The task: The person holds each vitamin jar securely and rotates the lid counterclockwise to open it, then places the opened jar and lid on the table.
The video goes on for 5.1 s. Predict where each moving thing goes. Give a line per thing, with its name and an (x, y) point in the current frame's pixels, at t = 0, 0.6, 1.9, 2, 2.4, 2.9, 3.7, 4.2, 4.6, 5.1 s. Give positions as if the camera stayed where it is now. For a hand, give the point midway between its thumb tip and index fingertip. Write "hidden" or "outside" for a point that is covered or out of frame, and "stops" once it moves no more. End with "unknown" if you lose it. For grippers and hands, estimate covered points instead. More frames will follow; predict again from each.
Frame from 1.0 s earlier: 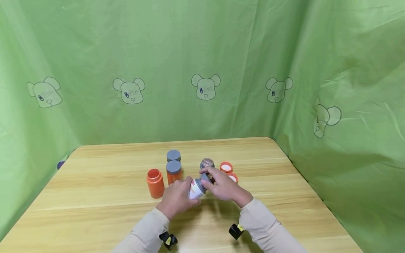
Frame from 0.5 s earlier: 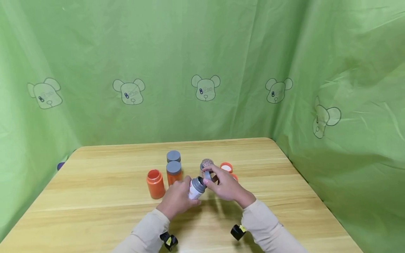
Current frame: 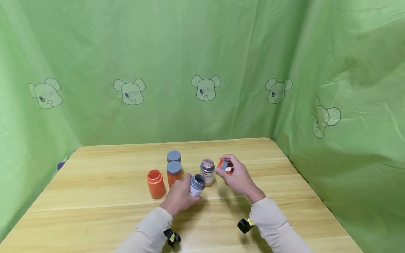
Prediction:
gray vitamin jar with white label: (197, 186) (196, 186) (195, 177) stops
gray lid with orange rim: (223, 166) (240, 169) stops
orange vitamin jar with foil seal: (175, 178) (175, 178) (175, 178) (175, 178) (175, 178) (175, 178) (175, 178) (176, 181) (177, 185) (181, 187)
left hand: (208, 189) (208, 186) (208, 181) (208, 181) (208, 180) (199, 180) (179, 188) (181, 185) stops
right hand: (228, 164) (249, 170) (248, 174) (248, 174) (248, 173) (248, 161) (188, 169) (186, 172) (184, 173) (188, 172)

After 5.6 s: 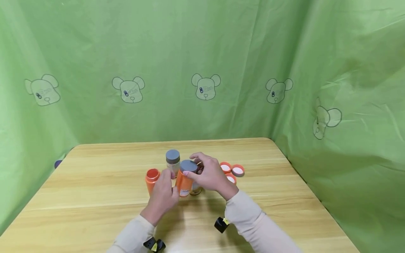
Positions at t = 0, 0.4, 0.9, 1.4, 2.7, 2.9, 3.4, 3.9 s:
orange vitamin jar with foil seal: (185, 182) (190, 180) (196, 181) (200, 183) (198, 188) (197, 189) (198, 193) (196, 194)
gray lid with orange rim: (188, 167) (195, 167) (204, 171) (209, 174) (208, 180) (207, 182) (208, 188) (206, 188)
left hand: (185, 180) (204, 176) (209, 177) (210, 180) (207, 188) (206, 190) (206, 194) (205, 194)
right hand: (196, 165) (204, 164) (211, 167) (213, 171) (215, 176) (214, 178) (216, 180) (213, 182)

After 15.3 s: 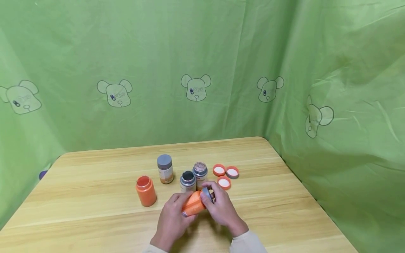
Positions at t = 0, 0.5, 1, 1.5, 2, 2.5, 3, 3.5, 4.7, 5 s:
orange vitamin jar with foil seal: (194, 203) (194, 203) (194, 203) (194, 203) (194, 203) (194, 203) (194, 203) (192, 200) (173, 189) (173, 187)
gray lid with orange rim: (207, 194) (207, 194) (207, 195) (207, 194) (207, 195) (208, 195) (209, 194) (209, 192) (233, 178) (237, 180)
right hand: (211, 188) (210, 189) (210, 188) (211, 190) (211, 190) (210, 189) (211, 189) (213, 186) (242, 180) (246, 182)

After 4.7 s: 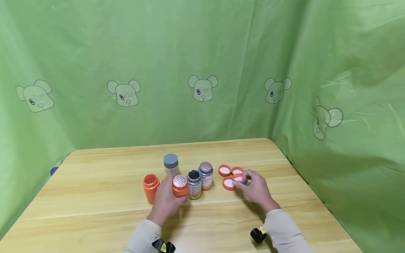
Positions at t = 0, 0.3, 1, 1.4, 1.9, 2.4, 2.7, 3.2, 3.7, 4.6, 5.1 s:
gray vitamin jar with gray lid: (171, 166) (171, 166) (171, 166) (171, 166) (171, 166) (171, 166) (171, 166) (169, 165) (169, 165) (174, 160) (180, 158)
left hand: (192, 185) (192, 183) (190, 182) (188, 180) (189, 175) (172, 189) (166, 195) (175, 191) (174, 185) (176, 176) (183, 171)
right hand: (248, 181) (252, 183) (252, 188) (251, 182) (228, 166) (191, 160) (183, 159) (178, 162) (178, 162) (182, 153) (189, 150)

